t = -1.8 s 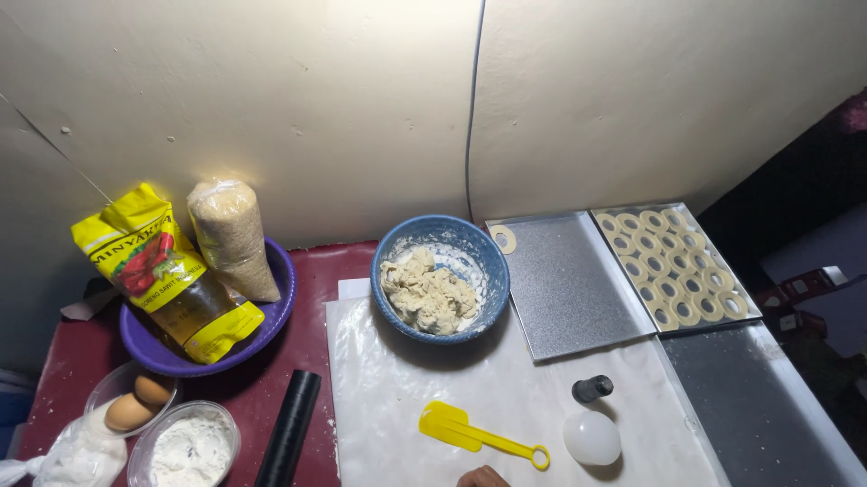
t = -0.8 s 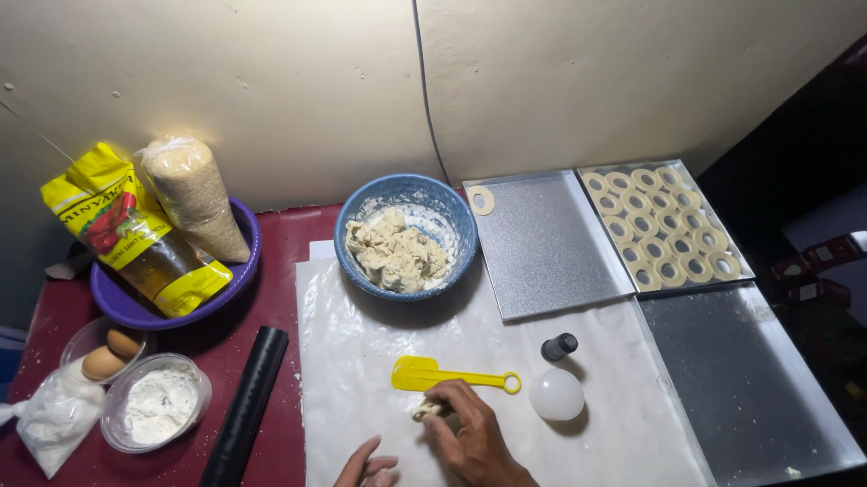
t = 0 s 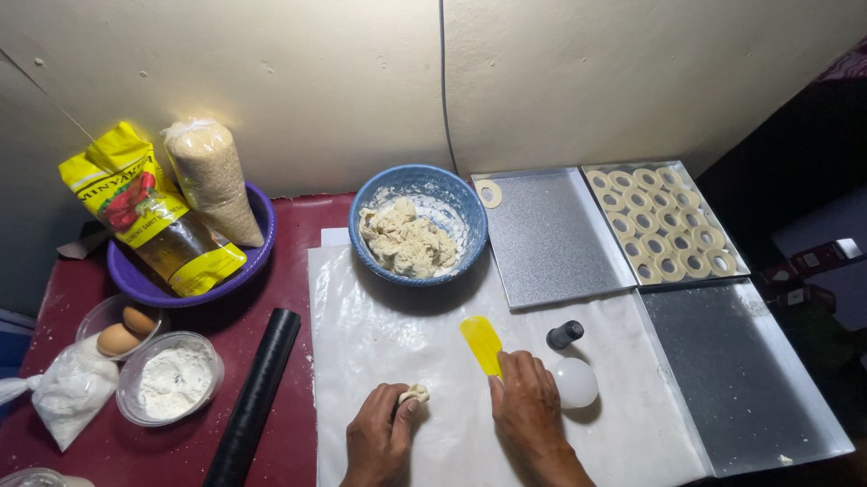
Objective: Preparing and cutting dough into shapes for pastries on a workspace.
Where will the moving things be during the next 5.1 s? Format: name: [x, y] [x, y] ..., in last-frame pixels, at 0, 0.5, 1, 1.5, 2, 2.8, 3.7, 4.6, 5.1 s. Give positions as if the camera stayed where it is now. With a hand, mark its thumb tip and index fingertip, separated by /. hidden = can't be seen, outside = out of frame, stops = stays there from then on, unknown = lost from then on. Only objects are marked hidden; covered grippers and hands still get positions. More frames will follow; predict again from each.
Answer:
small piece of dough: [413, 395] hidden hidden hidden [448, 233] [434, 393] hidden [435, 389] [429, 399]
left hand: [412, 397]/[410, 396] [412, 324]/[417, 339] [424, 268]/[421, 217] [421, 257]/[423, 229] [428, 252]/[421, 237] [406, 347]/[438, 328] [417, 374]/[443, 361] [421, 354]/[420, 325] [425, 374]/[423, 340]
right hand: [490, 385]/[498, 357] [453, 305]/[450, 302] [435, 246]/[439, 236] [429, 240]/[438, 239] [451, 232]/[429, 204] [438, 352]/[428, 356] [421, 360]/[419, 312] [445, 322]/[432, 307] [448, 357]/[439, 327]

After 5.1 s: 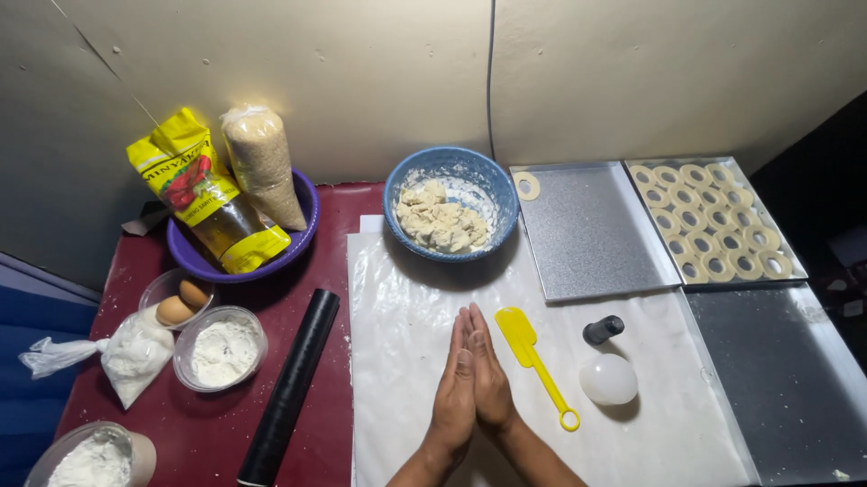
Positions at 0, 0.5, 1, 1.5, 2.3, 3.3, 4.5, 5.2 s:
small piece of dough: [461, 372] [455, 381] [442, 390] [456, 399] hidden hidden [466, 358] [462, 355]
left hand: [459, 348]/[457, 318] [433, 331]/[430, 303] [401, 329]/[406, 310] [427, 350]/[453, 333] [441, 334]/[452, 307] [456, 358]/[477, 331] [468, 360]/[468, 347] [452, 353]/[461, 352]
right hand: [481, 334]/[472, 306] [468, 362]/[459, 324] [440, 397]/[441, 341] [470, 360]/[459, 385] [473, 366]/[469, 324] [472, 327]/[473, 287] [478, 373]/[474, 355] [476, 353]/[468, 353]

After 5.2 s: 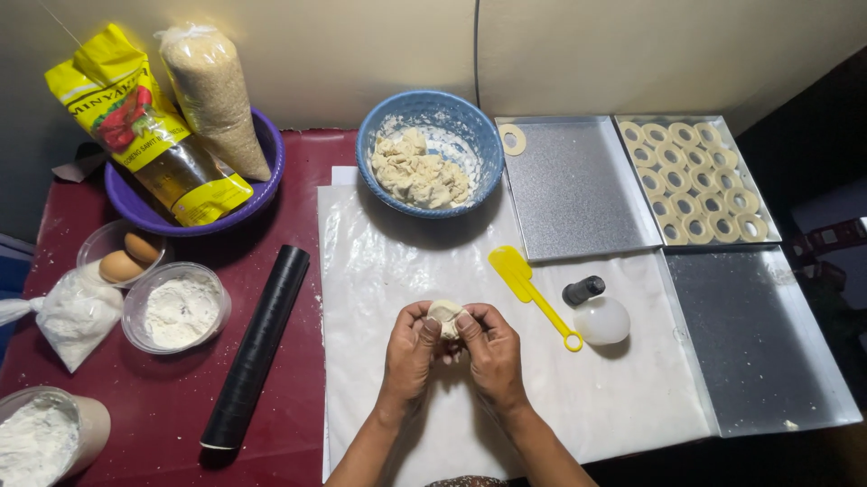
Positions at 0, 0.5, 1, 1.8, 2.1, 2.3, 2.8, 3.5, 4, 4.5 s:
small piece of dough: [446, 318] [448, 325] [444, 318] [437, 340] [438, 341] [443, 341] [434, 328] [437, 339] [445, 345] [437, 307]
left hand: [436, 316]/[445, 315] [448, 322]/[455, 326] [445, 325]/[448, 318] [435, 333]/[442, 337] [445, 336]/[445, 337] [440, 329]/[448, 333] [430, 320]/[437, 320] [421, 317]/[438, 325] [436, 311]/[439, 330] [401, 319]/[398, 294]
right hand: [461, 316]/[452, 316] [453, 319]/[445, 319] [450, 331]/[444, 315] [449, 336]/[441, 330] [452, 328]/[443, 326] [457, 319]/[444, 326] [454, 329]/[443, 312] [454, 324]/[443, 328] [447, 318]/[441, 328] [444, 326]/[442, 313]

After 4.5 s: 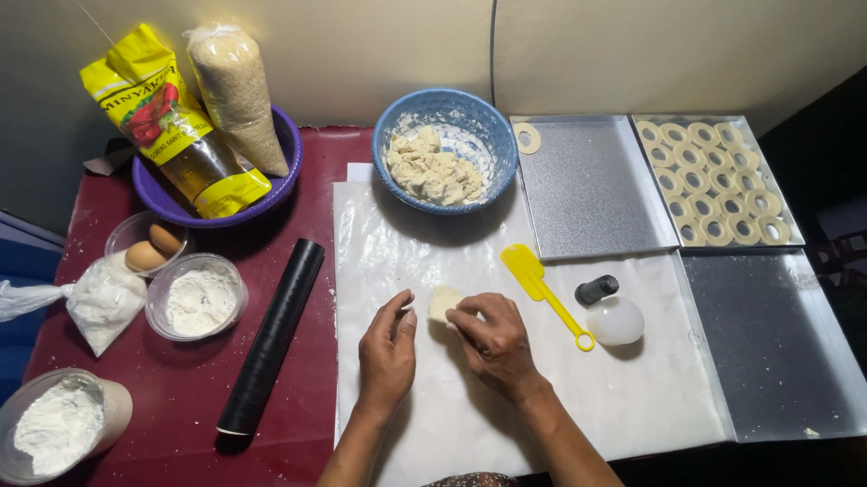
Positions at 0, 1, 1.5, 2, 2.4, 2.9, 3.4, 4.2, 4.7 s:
black rolling pin: [271, 337] [266, 331] [442, 334] [445, 306] [445, 314] [445, 343] [445, 366] [449, 333] [451, 310]
small piece of dough: [446, 304] [454, 322] stops
left hand: [411, 316]/[408, 292] [287, 357]/[244, 344] [428, 360]/[425, 321] [430, 280]/[414, 280] [430, 298]/[406, 258] [434, 359]/[406, 310] [424, 385]/[418, 342] [446, 361]/[421, 318] [438, 303]/[419, 304]
right hand: [452, 324]/[451, 311] [485, 327]/[483, 319] [471, 321]/[480, 315] [473, 270]/[482, 282] [468, 290]/[483, 274] [473, 357]/[502, 308] [481, 364]/[498, 351] [479, 314]/[495, 322] [480, 293]/[490, 299]

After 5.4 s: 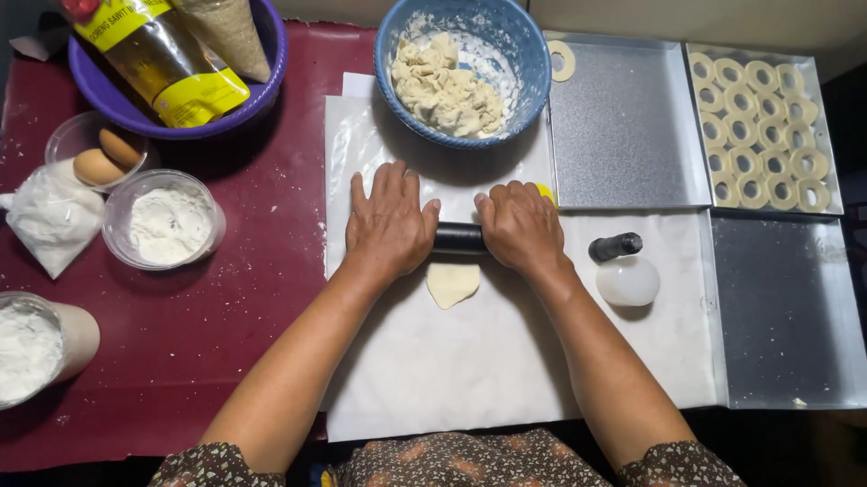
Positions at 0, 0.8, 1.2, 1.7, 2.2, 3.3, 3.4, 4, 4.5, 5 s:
black rolling pin: [454, 239] [452, 303] [466, 255] [459, 292] [456, 301] [424, 326] [428, 318] [447, 289] [445, 314] [450, 252]
left hand: [435, 206]/[412, 184] [431, 319]/[418, 275] [454, 277]/[437, 238] [457, 316]/[432, 267] [442, 316]/[432, 271] [415, 354]/[395, 306] [420, 343]/[400, 298] [453, 314]/[424, 272] [432, 333]/[414, 277] [433, 198]/[410, 176]
right hand: [483, 197]/[493, 210] [494, 332]/[506, 290] [486, 213]/[504, 235] [487, 293]/[519, 252] [495, 306]/[506, 302] [456, 361]/[473, 316] [473, 317]/[479, 306] [474, 256]/[491, 232] [481, 335]/[501, 291] [478, 216]/[497, 217]

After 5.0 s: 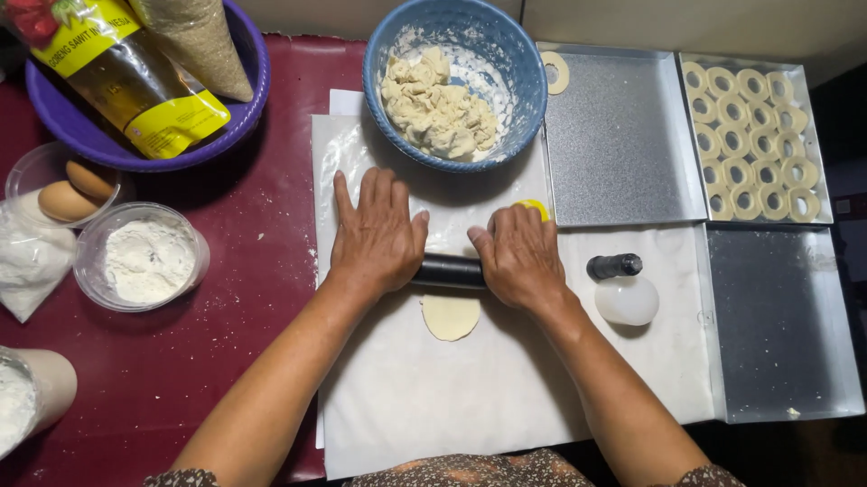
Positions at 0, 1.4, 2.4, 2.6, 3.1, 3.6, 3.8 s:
black rolling pin: [443, 271] [418, 306] [424, 378] [390, 351] [251, 268] [259, 270] [260, 271]
white dome-shaped dough cutter: [626, 300] [626, 300] [626, 300] [626, 300] [623, 320] [455, 308] [450, 309]
left hand: [424, 216]/[399, 193] [409, 325]/[375, 273] [404, 408]/[389, 361] [363, 391]/[341, 349] [259, 317]/[216, 297] [267, 314]/[224, 293] [267, 312]/[224, 292]
right hand: [471, 233]/[491, 232] [470, 305]/[477, 310] [474, 412]/[491, 364] [577, 348]/[607, 321] [597, 327]/[657, 301] [450, 337]/[470, 276] [447, 337]/[465, 279]

